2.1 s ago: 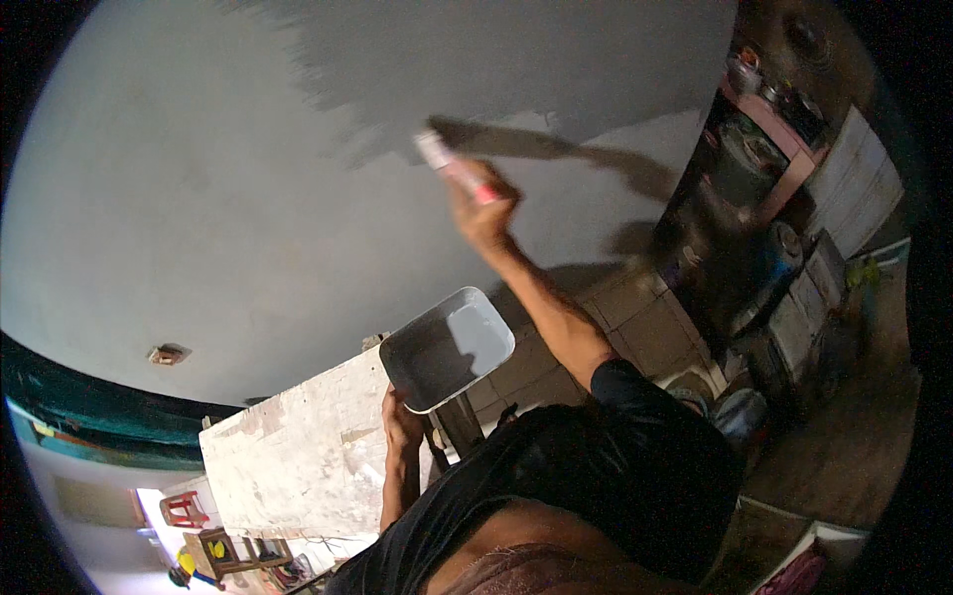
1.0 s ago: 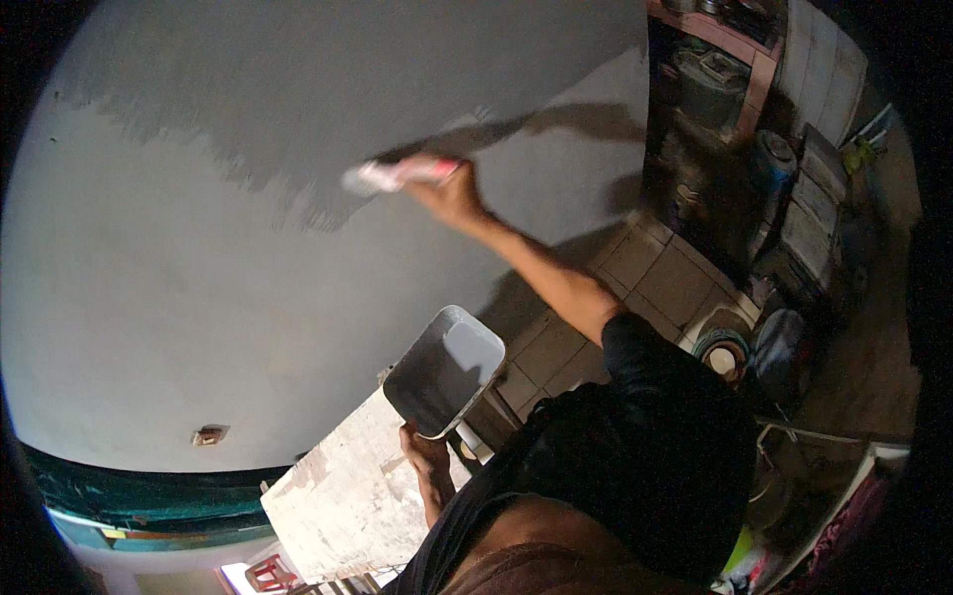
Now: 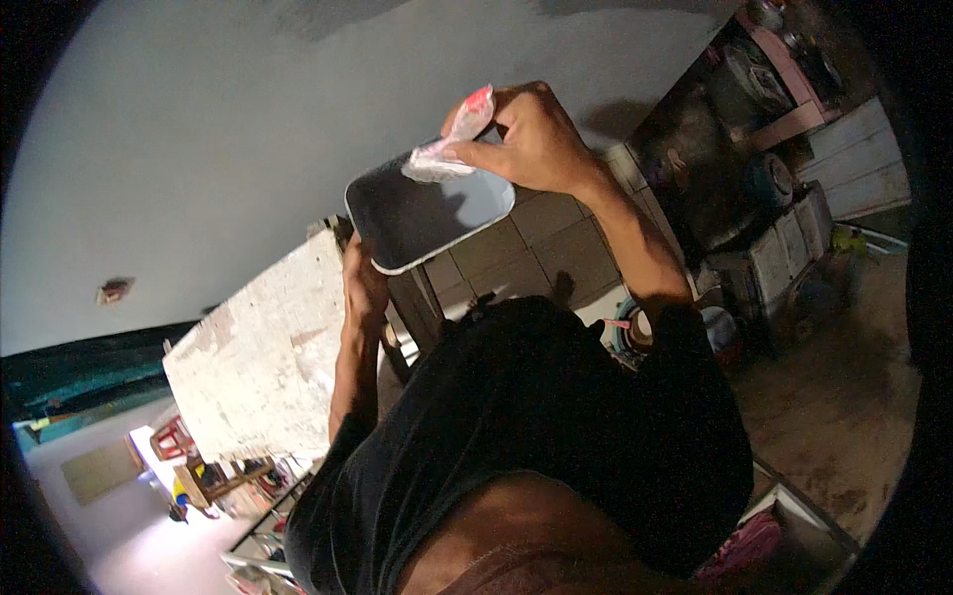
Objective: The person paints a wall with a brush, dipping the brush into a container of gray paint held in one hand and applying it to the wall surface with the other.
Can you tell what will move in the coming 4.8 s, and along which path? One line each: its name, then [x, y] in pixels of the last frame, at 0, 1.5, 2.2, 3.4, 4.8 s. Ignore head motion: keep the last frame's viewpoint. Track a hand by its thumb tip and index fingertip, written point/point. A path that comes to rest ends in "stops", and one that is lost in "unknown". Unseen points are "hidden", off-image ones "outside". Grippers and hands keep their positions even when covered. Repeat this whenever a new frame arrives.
paintbrush with red and white handle: [454, 140] [476, 172] [501, 194] [507, 176] [427, 28]
rectangular plastic paint container: [427, 205] [482, 200] [484, 193] [480, 194] [350, 247]
left hand: [354, 244]/[375, 218] [422, 222]/[433, 182] [420, 214]/[439, 184] [413, 222]/[423, 187] [296, 307]/[313, 280]
right hand: [453, 147]/[456, 129] [480, 187]/[484, 175] [508, 204]/[511, 190] [514, 187]/[513, 174] [428, 40]/[435, 31]

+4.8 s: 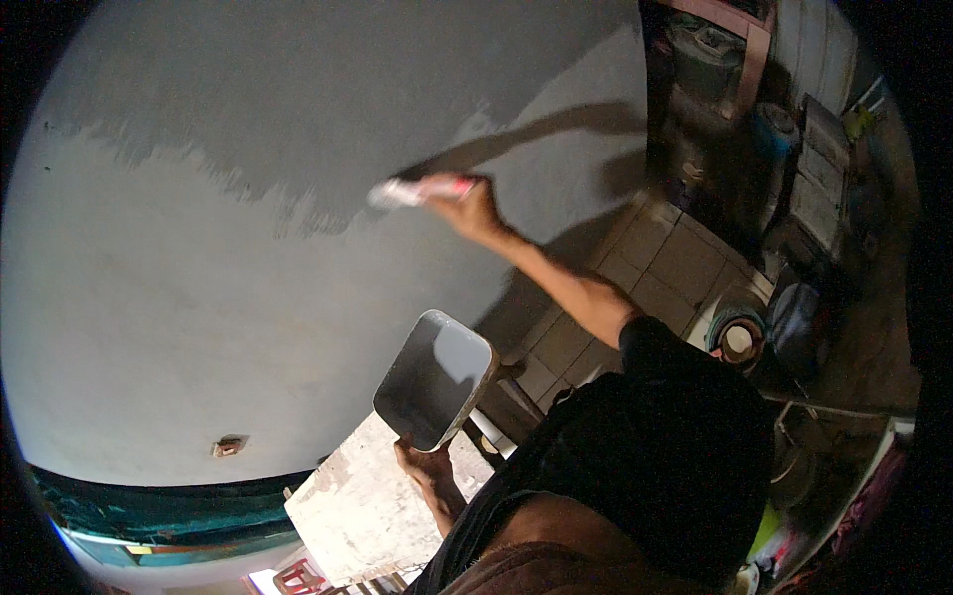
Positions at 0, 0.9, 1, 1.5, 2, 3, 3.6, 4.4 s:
paintbrush with red and white handle: [421, 189] [472, 146] [527, 110] [399, 243] [470, 310] [513, 309] [494, 306] [498, 316]
rectangular plastic paint container: [433, 379] [437, 381] [439, 378] [430, 384] [479, 341] [519, 325] [521, 323] [514, 325]
left hand: [399, 437]/[410, 413] [400, 437]/[412, 412] [404, 437]/[415, 414] [399, 438]/[409, 415] [424, 389]/[435, 359] [476, 368]/[471, 327] [480, 363]/[472, 323] [473, 361]/[478, 327]
right hand: [427, 198]/[428, 189] [477, 150]/[476, 145] [531, 113]/[531, 108] [403, 252]/[402, 240] [474, 319]/[471, 304] [516, 314]/[505, 300] [500, 310]/[497, 297] [505, 327]/[502, 315]

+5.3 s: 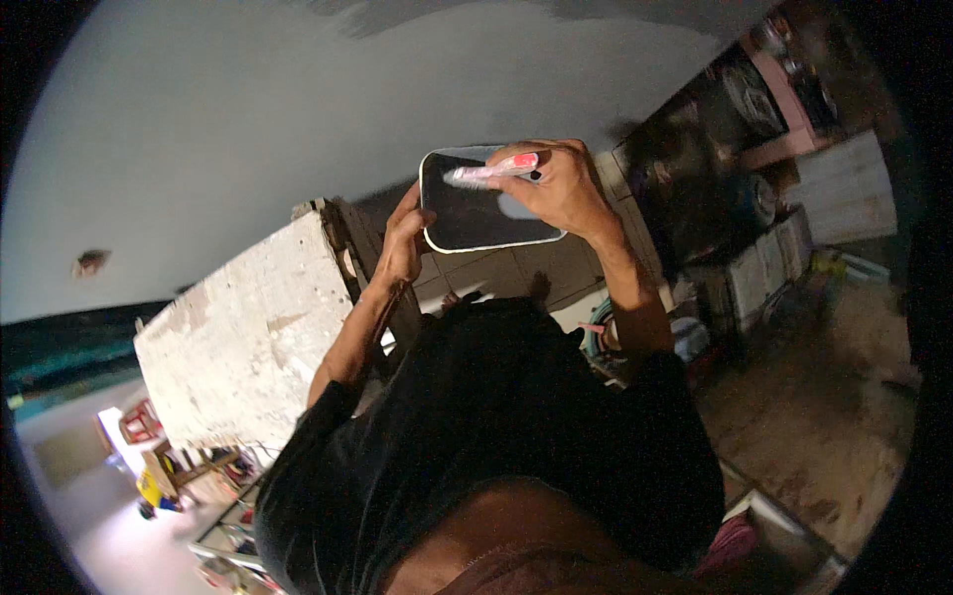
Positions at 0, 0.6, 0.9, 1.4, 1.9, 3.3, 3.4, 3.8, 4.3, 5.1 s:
paintbrush with red and white handle: [490, 171] [503, 217] [493, 160] [491, 59] [587, 35] [452, 49] [544, 31] [455, 44] [647, 37] [524, 145]
rectangular plastic paint container: [490, 199] [488, 191] [490, 198] [426, 207] [370, 225] [341, 240] [344, 236] [346, 234] [362, 221] [480, 189]
left hand: [425, 217]/[437, 176] [433, 214]/[433, 179] [426, 224]/[431, 181] [354, 242]/[368, 208] [301, 274]/[326, 252] [287, 298]/[302, 272] [289, 294]/[305, 269] [289, 290]/[311, 267] [298, 277]/[323, 252] [415, 203]/[426, 176]
right hand: [491, 190]/[494, 175] [508, 221]/[505, 207] [496, 169]/[496, 153] [496, 63]/[501, 53] [587, 41]/[590, 37] [455, 63]/[460, 53] [544, 41]/[550, 36] [450, 56]/[460, 45] [640, 38]/[646, 36] [522, 152]/[531, 141]

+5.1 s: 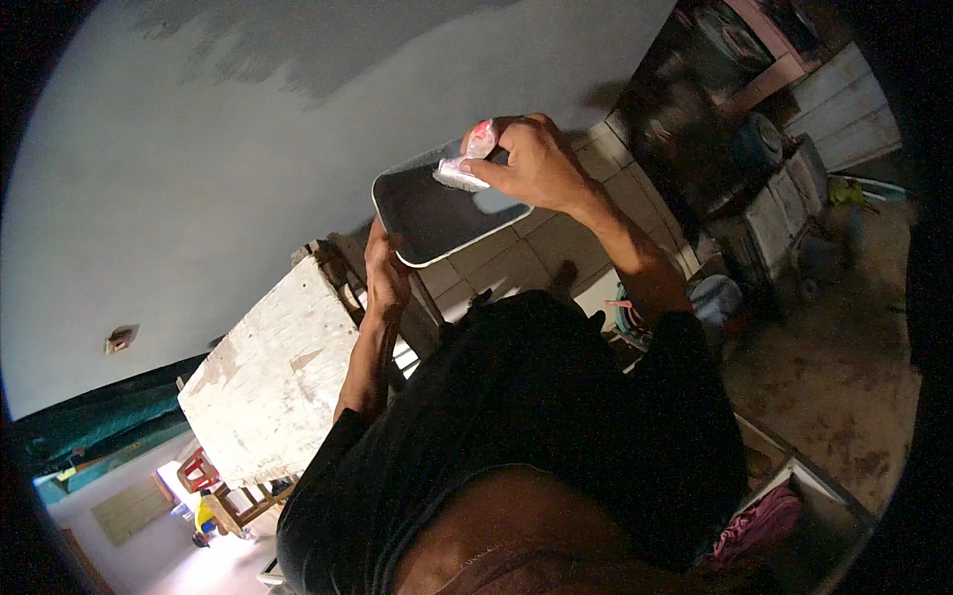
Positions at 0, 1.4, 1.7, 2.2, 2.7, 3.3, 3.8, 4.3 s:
paintbrush with red and white handle: [469, 156] [719, 97] [693, 69] [711, 54] [705, 51] [715, 48] [703, 41] [703, 60]
rectangular plastic paint container: [451, 204] [651, 124] [654, 103] [655, 78] [658, 76] [635, 76] [656, 66] [656, 63]
left hand: [389, 236]/[399, 204] [612, 110]/[607, 99] [617, 80]/[614, 74] [621, 56]/[620, 51] [629, 48]/[623, 50] [599, 63]/[598, 60] [623, 49]/[621, 44] [629, 57]/[624, 49]
right hand: [468, 165]/[476, 150] [717, 105]/[716, 97] [697, 78]/[697, 68] [709, 60]/[711, 51] [711, 62]/[710, 51] [720, 52]/[719, 48] [704, 44]/[704, 42] [703, 62]/[703, 60]

